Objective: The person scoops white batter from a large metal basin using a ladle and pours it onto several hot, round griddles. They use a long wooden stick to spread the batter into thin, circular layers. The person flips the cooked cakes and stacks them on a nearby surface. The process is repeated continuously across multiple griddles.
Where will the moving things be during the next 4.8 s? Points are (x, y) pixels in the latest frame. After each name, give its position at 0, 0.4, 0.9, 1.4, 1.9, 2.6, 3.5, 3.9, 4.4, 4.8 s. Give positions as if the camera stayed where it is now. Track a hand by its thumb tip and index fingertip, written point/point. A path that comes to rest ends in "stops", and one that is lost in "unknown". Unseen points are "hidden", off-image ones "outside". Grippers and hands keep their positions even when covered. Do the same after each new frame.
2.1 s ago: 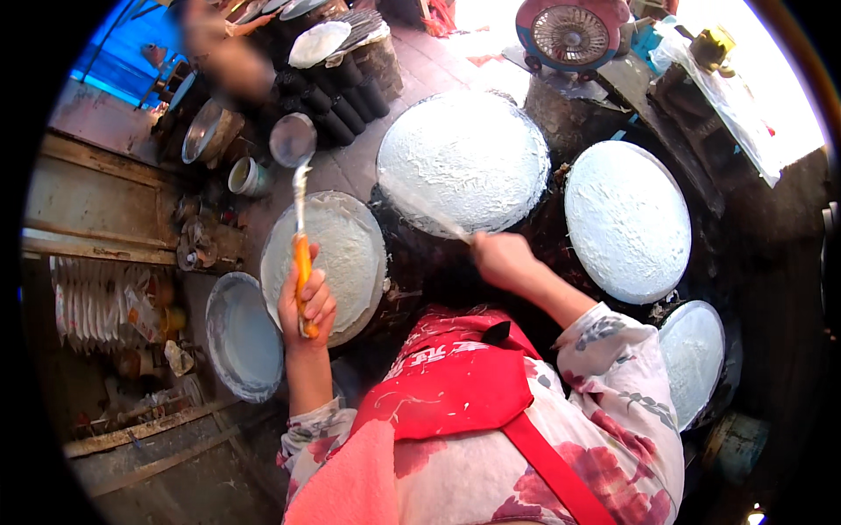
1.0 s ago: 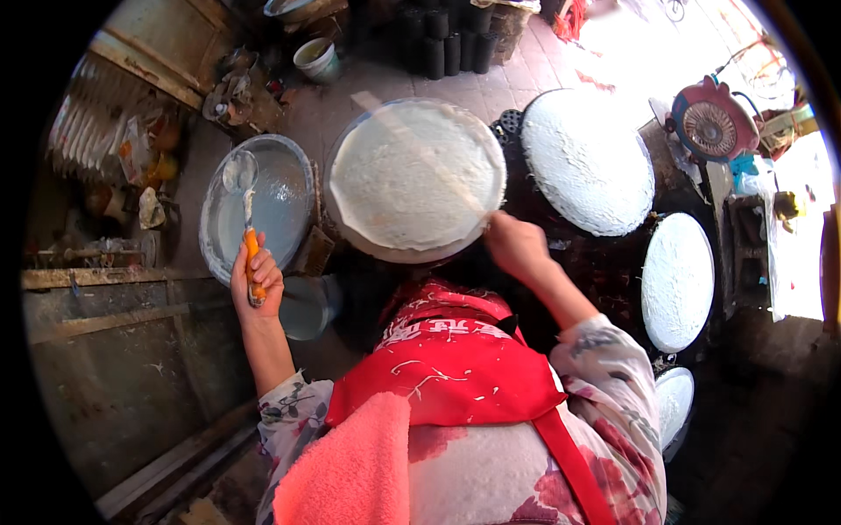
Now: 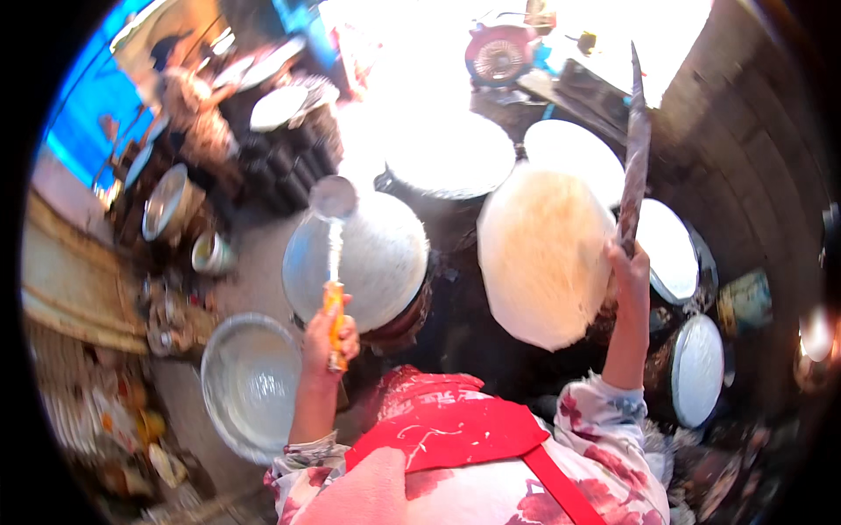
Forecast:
metal ladle with orange handle: (334, 265) (552, 309) (611, 358) (585, 346) (305, 408) (306, 412) (213, 462) (218, 428) (173, 392) (185, 370)
long flat wooden spreading stick: (636, 157) (718, 370) outside (667, 418) (469, 380) (424, 389) (355, 379) (373, 346) (355, 333) (366, 315)
thin round pancake: (545, 256) (651, 403) (617, 495) (636, 497) hidden hidden hidden hidden hidden hidden
left hand: (330, 304)/(348, 296) (520, 322)/(533, 329) (588, 362)/(588, 372) (556, 365)/(563, 369) (317, 435)/(325, 431) (315, 429)/(325, 434) (229, 480)/(233, 467) (248, 439)/(255, 439) (189, 420)/(194, 406) (212, 390)/(216, 391)
right hand: (610, 243)/(606, 240) (670, 407)/(668, 404) outside (630, 447)/(624, 452) (512, 404)/(521, 404) (472, 412)/(480, 412) (415, 387)/(426, 381) (433, 368)/(445, 364) (413, 367)/(425, 366) (411, 365)/(420, 371)

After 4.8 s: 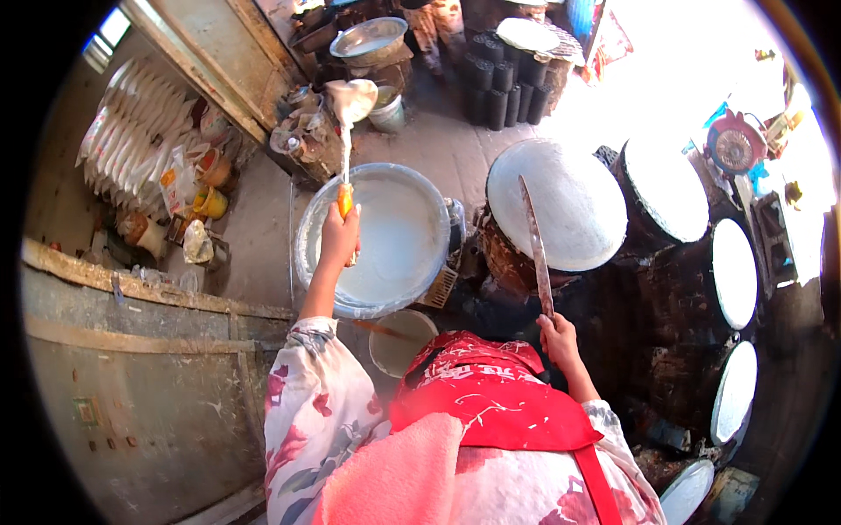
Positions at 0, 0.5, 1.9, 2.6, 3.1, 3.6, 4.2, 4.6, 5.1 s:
metal ladle with orange handle: (346, 168) (553, 183) (500, 183) (470, 222) (468, 227) (474, 235) (509, 272) (494, 222) (491, 238)
long flat wooden spreading stick: (539, 252) (609, 238) (591, 197) (565, 189) (570, 172) (540, 179) (613, 271) (528, 255) (588, 258)
left hand: (361, 205)/(358, 209) (530, 199)/(552, 209) (499, 237)/(483, 210) (477, 285)/(456, 262) (483, 299)/(460, 280) (498, 301)/(478, 285) (499, 339)/(486, 311) (487, 288)/(485, 268) (485, 284)/(489, 274)
right hand: (543, 319)/(542, 330) (594, 288)/(591, 288) (604, 243)/(602, 245) (601, 236)/(598, 236) (598, 210)/(598, 210) (587, 208)/(584, 209) (647, 323)/(650, 324) (544, 298)/(540, 305) (591, 312)/(583, 320)

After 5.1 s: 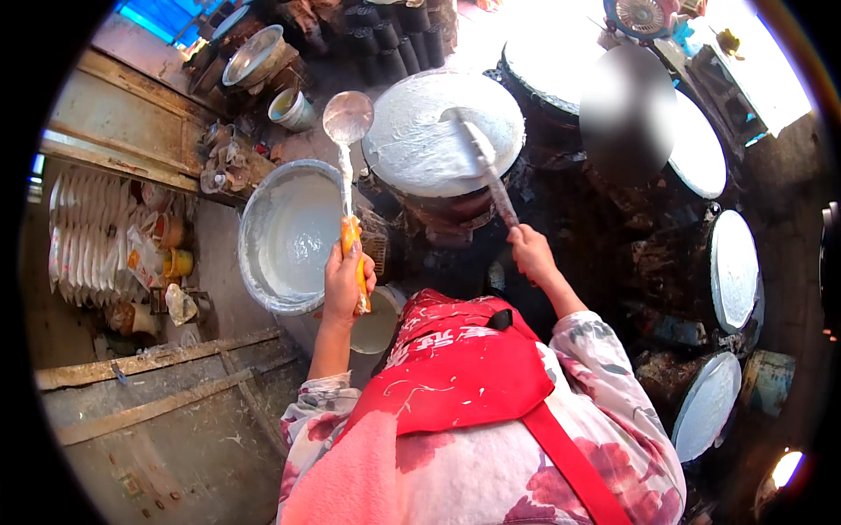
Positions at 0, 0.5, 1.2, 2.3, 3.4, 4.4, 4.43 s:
metal ladle with orange handle: (347, 197) (366, 193) (381, 189) (378, 187) (332, 208) (413, 193) (422, 193)
long flat wooden spreading stick: (489, 173) (467, 198) (491, 99) (502, 101) (476, 104) (492, 231) (509, 217)
left hand: (354, 242)/(363, 230) (367, 231)/(378, 225) (379, 224)/(390, 220) (379, 223)/(386, 222) (318, 241)/(343, 226) (375, 225)/(411, 223) (383, 222)/(420, 222)
right hand: (513, 228)/(511, 239) (512, 240)/(519, 247) (523, 135)/(524, 143) (530, 151)/(531, 157) (498, 153)/(501, 158) (509, 280)/(513, 283) (514, 282)/(517, 285)

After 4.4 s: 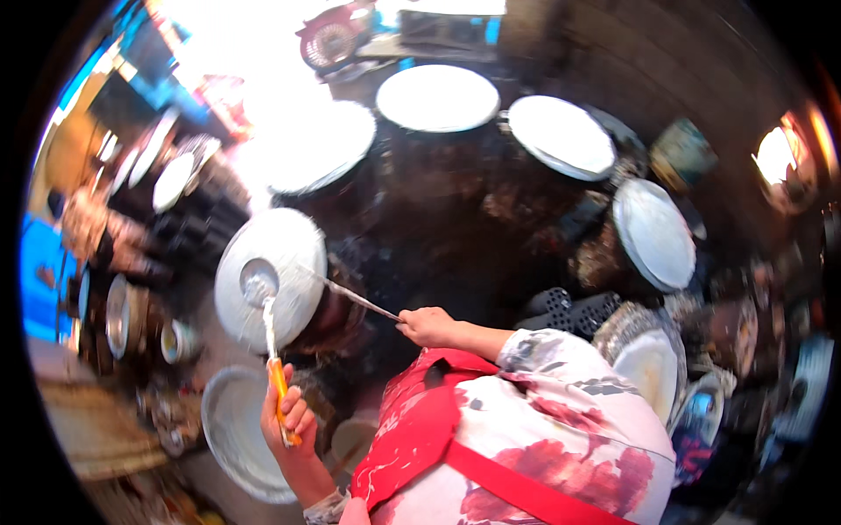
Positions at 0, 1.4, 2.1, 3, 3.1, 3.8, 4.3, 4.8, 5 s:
metal ladle with orange handle: (272, 346) (469, 188) (497, 225) (488, 203) (490, 201) (522, 196) (507, 198) (490, 196) (486, 187)
long flat wooden spreading stick: (355, 298) (754, 172) (672, 464) (599, 173) (605, 163) (787, 395) (611, 485) (661, 339) (587, 252)
thin round pancake: (561, 135) (685, 150) (626, 395) (636, 399) (636, 399) (636, 399) hidden hidden hidden
thin round pancake: (654, 234) (654, 234) (654, 234) (654, 235) (652, 233) (721, 356) (636, 402) (650, 381) (650, 381)
left hand: (269, 385)/(288, 366) (449, 201)/(463, 208) (473, 223)/(482, 236) (469, 214)/(477, 221) (471, 213)/(478, 220) (505, 204)/(512, 214) (482, 198)/(498, 211) (478, 222)/(481, 221) (474, 214)/(479, 214)
right hand: (401, 335)/(409, 333) (733, 168)/(735, 171) (638, 447)/(635, 449) (615, 217)/(615, 218) (621, 215)/(622, 218) (764, 370)/(757, 372) (606, 458)/(602, 455) (615, 380)/(607, 384) (571, 314)/(568, 324)

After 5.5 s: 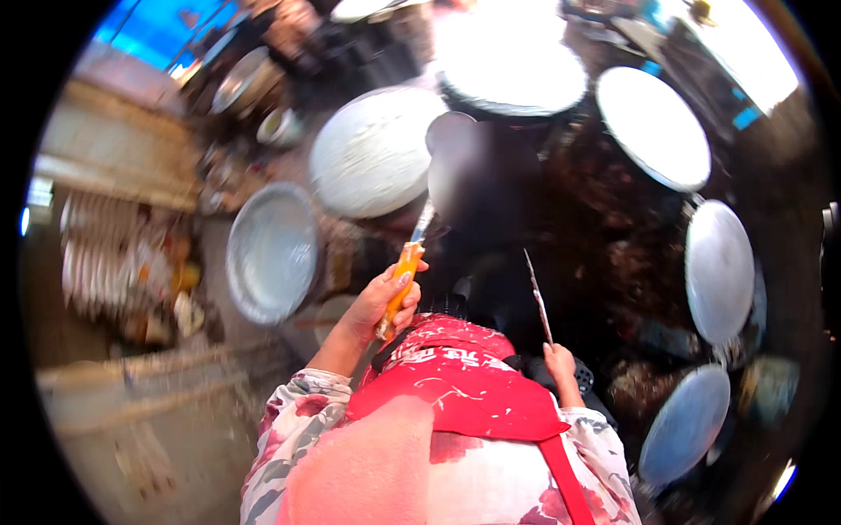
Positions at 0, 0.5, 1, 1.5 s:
metal ladle with orange handle: (420, 230) (281, 281) (301, 296) (216, 295)
long flat wooden spreading stick: (540, 302) (492, 299) (462, 334) (443, 300)
left hand: (403, 274)/(422, 268) (289, 300)/(289, 299) (301, 312)/(305, 317) (216, 322)/(227, 317)
right hand: (546, 343)/(550, 353) (520, 340)/(530, 346) (478, 378)/(490, 386) (468, 343)/(480, 351)

